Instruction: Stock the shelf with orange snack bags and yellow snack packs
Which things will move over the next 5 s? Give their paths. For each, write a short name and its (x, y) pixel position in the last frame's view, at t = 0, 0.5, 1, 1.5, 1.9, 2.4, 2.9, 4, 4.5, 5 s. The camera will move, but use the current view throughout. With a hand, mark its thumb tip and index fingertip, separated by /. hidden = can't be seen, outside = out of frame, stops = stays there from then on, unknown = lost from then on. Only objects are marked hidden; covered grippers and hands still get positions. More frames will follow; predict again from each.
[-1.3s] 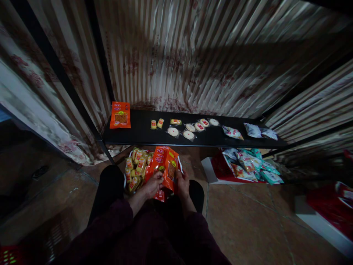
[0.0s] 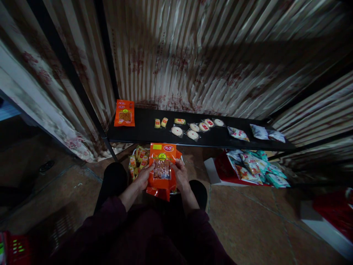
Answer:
orange snack bag: (162, 166) (161, 162) (158, 157) (158, 157) (158, 158) (163, 152) (164, 155) (157, 152) (155, 151) (151, 147)
left hand: (157, 164)/(157, 163) (156, 168)/(156, 163) (154, 162)/(155, 157) (155, 162)/(156, 158) (156, 162)/(158, 159) (160, 161)/(162, 156) (159, 164)/(159, 155) (149, 159)/(150, 150) (149, 158)/(147, 148) (144, 147)/(143, 145)

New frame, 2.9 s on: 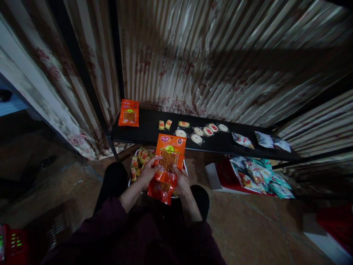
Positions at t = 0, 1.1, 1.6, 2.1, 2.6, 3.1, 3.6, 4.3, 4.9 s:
orange snack bag: (169, 158) (162, 155) (160, 154) (156, 150) (148, 139) (141, 127) (137, 119) (131, 113) (130, 114)
left hand: (162, 166)/(163, 158) (153, 161)/(153, 152) (152, 160)/(150, 150) (148, 148)/(147, 146) (141, 136)/(140, 135) (135, 126)/(134, 121) (130, 122)/(130, 117) (125, 120)/(125, 117) (124, 121)/(123, 117)

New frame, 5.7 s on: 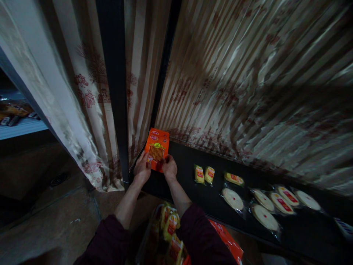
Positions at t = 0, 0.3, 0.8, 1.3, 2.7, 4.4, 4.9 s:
left hand: (149, 164)/(149, 153) (151, 165)/(151, 155) (153, 165)/(154, 157) (152, 166)/(153, 157) (151, 165)/(154, 157) outside unknown

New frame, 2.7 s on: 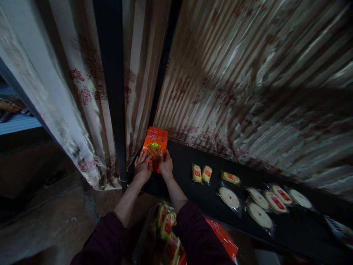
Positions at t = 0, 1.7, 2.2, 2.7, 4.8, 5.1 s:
left hand: (149, 164)/(152, 156) outside unknown

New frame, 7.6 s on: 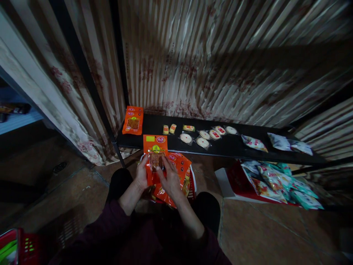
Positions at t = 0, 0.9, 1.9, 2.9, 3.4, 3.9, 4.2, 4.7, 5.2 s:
orange snack bag: (156, 158) (163, 154) (154, 148) (144, 134) (138, 127) (135, 123) stops
left hand: (150, 155)/(159, 157) (161, 159)/(159, 150) (149, 151)/(148, 149) (138, 137)/(138, 134) (133, 131)/(132, 127) (128, 130)/(128, 124) stops
right hand: (158, 168)/(161, 157) (160, 165)/(161, 153) (158, 159)/(158, 154) (147, 143)/(148, 140) (140, 133)/(142, 130) (137, 128)/(139, 125) (137, 128)/(138, 125) (138, 129)/(139, 125) (138, 132)/(139, 128)

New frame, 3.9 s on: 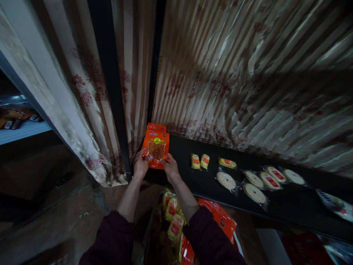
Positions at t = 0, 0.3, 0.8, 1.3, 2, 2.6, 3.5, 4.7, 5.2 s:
orange snack bag: (157, 150) (155, 149) (155, 149) (154, 150) (153, 149) (153, 153) (154, 157) stops
orange snack bag: (194, 247) (194, 247) (194, 247) (194, 247) (194, 247) (194, 247) (194, 247) (201, 243) (200, 238)
left hand: (146, 156)/(147, 148) (144, 156)/(146, 148) (146, 158)/(147, 148) (146, 158)/(146, 150) (152, 162)/(152, 153) (159, 164)/(161, 158) outside/(204, 248) outside/(196, 234) (198, 253)/(196, 228)
right hand: (160, 158)/(161, 153) (159, 158)/(160, 152) (159, 158)/(160, 151) (158, 161)/(160, 154) (158, 163)/(160, 154) (166, 178)/(165, 168) (219, 262)/(221, 244) unknown

